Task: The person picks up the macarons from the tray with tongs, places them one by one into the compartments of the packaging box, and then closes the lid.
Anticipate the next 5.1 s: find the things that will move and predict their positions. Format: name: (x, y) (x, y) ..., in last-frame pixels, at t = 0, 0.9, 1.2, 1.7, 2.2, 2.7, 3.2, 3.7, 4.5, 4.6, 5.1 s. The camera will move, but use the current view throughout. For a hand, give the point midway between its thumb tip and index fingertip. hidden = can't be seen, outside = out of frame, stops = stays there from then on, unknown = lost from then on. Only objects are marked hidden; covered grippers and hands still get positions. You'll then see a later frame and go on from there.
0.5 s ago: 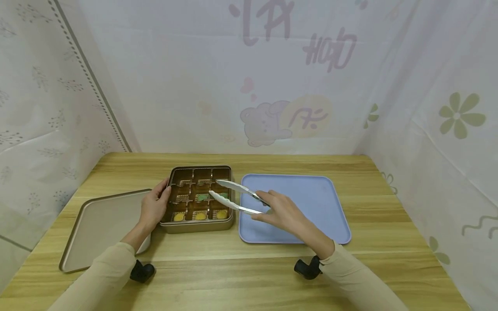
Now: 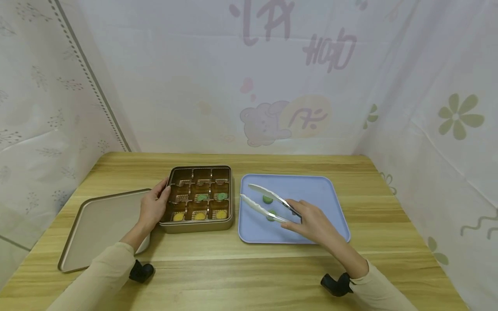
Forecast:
metal tongs with white tips: (279, 210) (305, 232) (305, 233) (305, 232) (305, 232) (300, 228) (281, 213) (259, 192) (247, 184) stops
green macaron: (271, 217) (271, 215) (271, 215) (271, 214) (271, 214) (265, 210) (247, 195) (227, 177) (219, 173) (219, 172) (222, 181)
right hand: (277, 215) (306, 237) (306, 239) (305, 238) (305, 238) (299, 234) (280, 218) (258, 198) (245, 189) stops

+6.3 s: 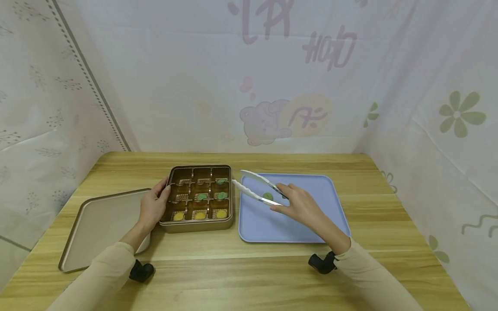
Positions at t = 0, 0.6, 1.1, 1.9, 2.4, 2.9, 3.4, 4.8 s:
metal tongs with white tips: (269, 193) (291, 204) (298, 213) (299, 214) (298, 215) (298, 214) stops
right hand: (266, 200) (289, 210) (298, 219) (299, 220) (298, 219) stops

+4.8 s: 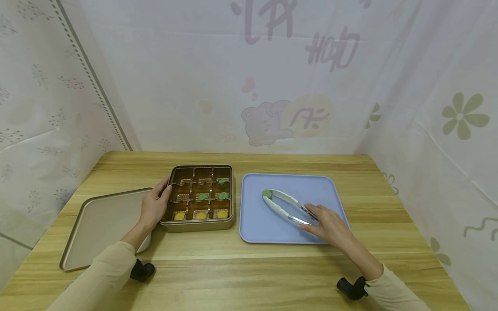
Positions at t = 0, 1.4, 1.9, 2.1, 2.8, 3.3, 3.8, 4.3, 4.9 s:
metal tongs with white tips: (297, 212) (266, 193) (244, 185) (239, 184) (231, 183) (231, 183) (257, 182) (302, 185) (330, 188)
green macaron: (267, 194) (234, 178) (212, 172) (208, 171) (201, 174) (202, 177) stops
right hand: (297, 218) (264, 200) (242, 191) (236, 190) (227, 188) (229, 189) (254, 188) (299, 192) (328, 195)

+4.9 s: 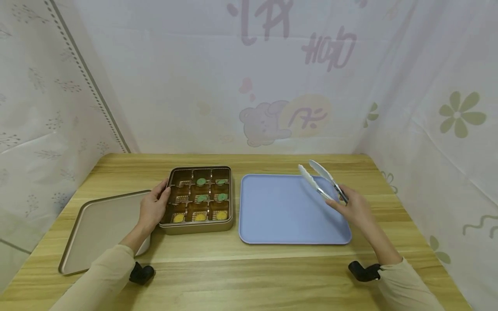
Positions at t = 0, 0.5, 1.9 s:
metal tongs with white tips: (328, 187) (363, 199) (366, 207)
right hand: (327, 195) (359, 204) (364, 212)

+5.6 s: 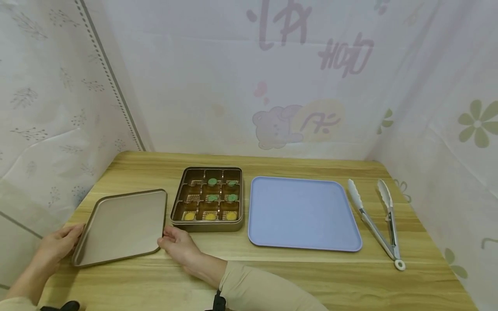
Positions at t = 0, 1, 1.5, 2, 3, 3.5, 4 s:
square gold box lid: (123, 226) (118, 228) (117, 223) (157, 202) (196, 187) (198, 197) (203, 195)
right hand: (153, 235) (150, 238) (150, 234) (190, 214) (233, 197) (233, 195) (236, 191)

